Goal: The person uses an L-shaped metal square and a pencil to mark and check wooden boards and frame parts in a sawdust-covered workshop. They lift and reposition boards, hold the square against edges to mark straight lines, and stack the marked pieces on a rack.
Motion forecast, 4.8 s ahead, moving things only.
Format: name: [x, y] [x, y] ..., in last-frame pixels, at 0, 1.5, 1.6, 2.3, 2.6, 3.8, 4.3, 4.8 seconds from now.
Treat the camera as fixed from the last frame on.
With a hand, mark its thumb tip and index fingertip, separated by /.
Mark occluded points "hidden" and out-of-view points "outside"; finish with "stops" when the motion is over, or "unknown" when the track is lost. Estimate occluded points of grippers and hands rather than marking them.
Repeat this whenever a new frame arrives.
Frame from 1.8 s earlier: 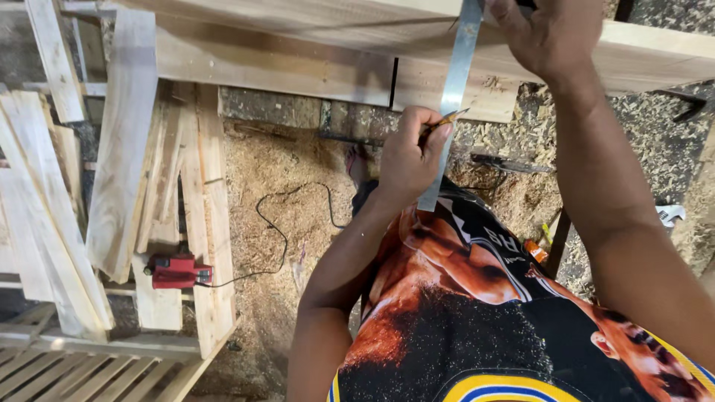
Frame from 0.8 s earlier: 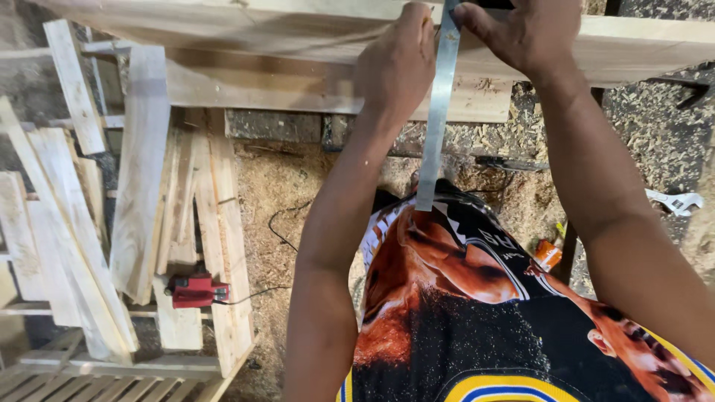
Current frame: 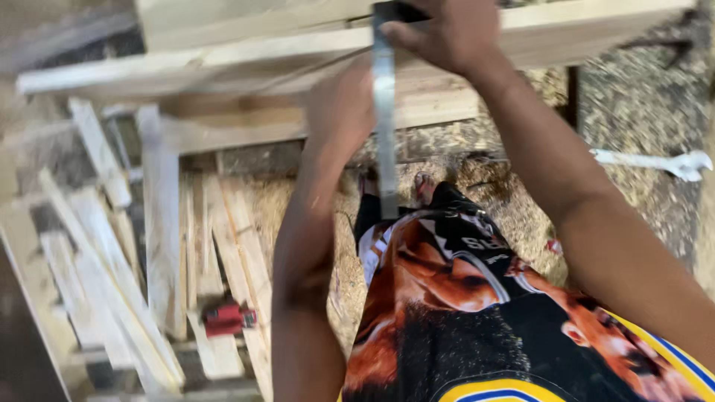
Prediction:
L-shaped metal square: [384, 112] [597, 88] [603, 86] [622, 89] [625, 92] [622, 80] [629, 82] [636, 108]
short pencil: hidden [612, 119] [610, 120] [629, 57] [629, 61] hidden hidden hidden
long wide pale wooden board: [352, 58] hidden [398, 50] [403, 47] [409, 49] [407, 44] [419, 43] [435, 43]
left hand: [371, 87]/[370, 81] [611, 126]/[596, 122] [615, 125]/[599, 123] [646, 59]/[626, 63] [649, 60]/[628, 62] [594, 33]/[597, 23] [590, 50]/[595, 39] [457, 86]/[455, 77]

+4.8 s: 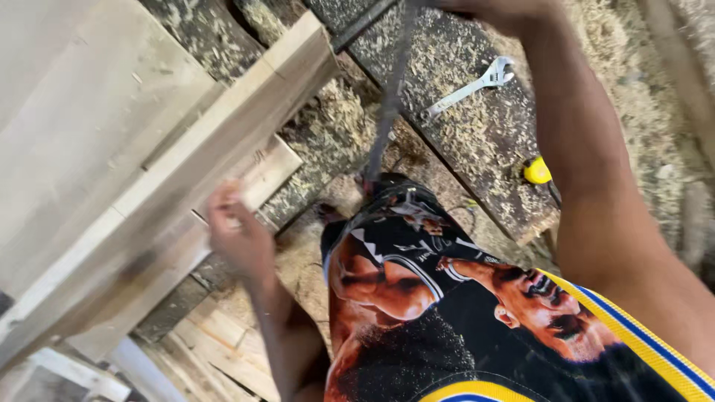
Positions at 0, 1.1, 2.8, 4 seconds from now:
L-shaped metal square: [393, 89] [433, 161] stops
short pencil: hidden [8, 269] [58, 334] [185, 315]
long wide pale wooden board: [179, 184] [110, 225] [106, 205] [161, 244]
left hand: [227, 196]/[225, 185] [12, 277]/[6, 276] [50, 335]/[52, 330] [186, 318]/[184, 308]
right hand: [466, 1]/outside [293, 124]/[269, 73] outside [113, 271]/[128, 256]

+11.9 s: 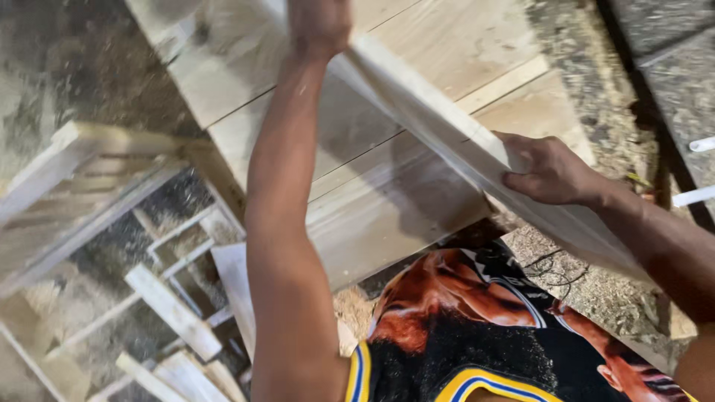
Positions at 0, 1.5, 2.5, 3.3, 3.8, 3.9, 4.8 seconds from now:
long wide pale wooden board: [430, 117] [405, 182] [385, 169] [482, 155] [502, 275] [483, 298] [282, 382]
left hand: outside/[342, 6] [205, 327]/[204, 322] [425, 237]/[442, 230] [365, 257]/[357, 248] [396, 357]/[387, 352] [377, 380]/[373, 376] outside

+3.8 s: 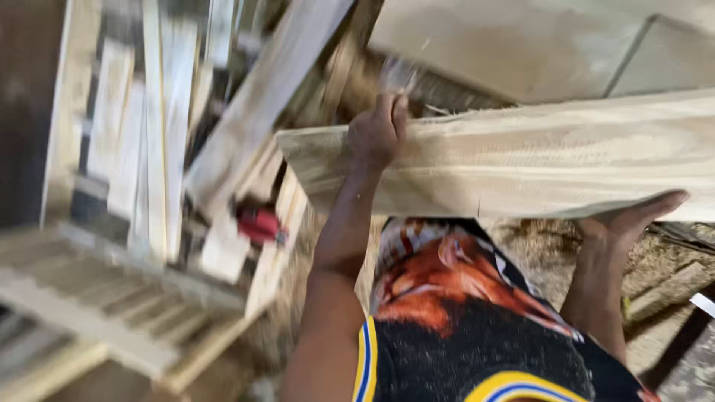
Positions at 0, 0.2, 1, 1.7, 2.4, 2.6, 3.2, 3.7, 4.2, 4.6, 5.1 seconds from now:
long wide pale wooden board: [536, 159] [500, 163] [259, 109] [280, 91] [280, 88] [268, 83] stops
left hand: [404, 98]/[395, 98] [349, 131]/[343, 134] [155, 194]/[157, 202] [181, 133]/[179, 136] [248, 145]/[248, 149] [279, 147]/[279, 145] [338, 166]/[334, 173] [362, 164]/[361, 165] [374, 164]/[374, 168] [356, 138]/[357, 147] [388, 27]/[387, 21]
right hand: [679, 207]/[653, 148] [627, 199]/[599, 133] [262, 82]/[277, 100] [285, 91]/[297, 100] [307, 143]/[326, 148] [333, 193]/[350, 192] [466, 235]/[470, 232] [462, 191]/[459, 189] [500, 373]/[398, 313] outside/[470, 378] [501, 383]/[438, 303]

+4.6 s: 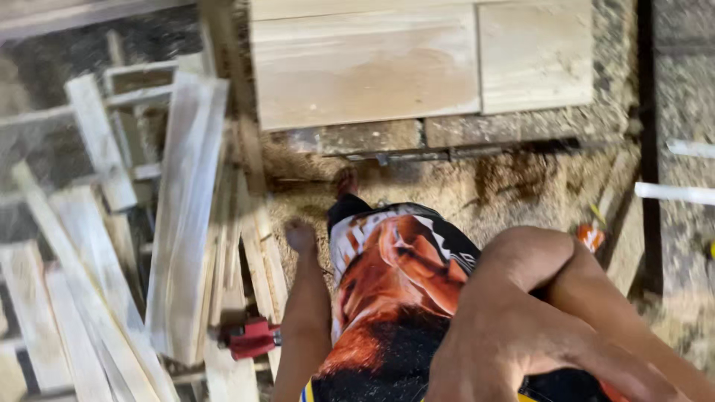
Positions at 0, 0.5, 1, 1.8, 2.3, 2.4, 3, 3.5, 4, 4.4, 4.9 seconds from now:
left hand: [292, 207]/[297, 213] [264, 106]/[261, 100] [368, 104]/[366, 86] [368, 106]/[367, 84] [369, 100]/[367, 78] [369, 97]/[366, 74] [364, 97]/[365, 85] [362, 99]/[363, 92] [363, 102]/[363, 96] [365, 98]/[366, 93] [365, 97]/[364, 89]
right hand: outside outside/[440, 389] [433, 369]/[351, 327] [347, 323]/[287, 287] [287, 319]/[204, 260] [268, 323]/[179, 259] [324, 175]/[325, 161] [404, 226]/[401, 238] [408, 213]/[404, 217] [399, 196]/[397, 198] [400, 197]/[399, 200]

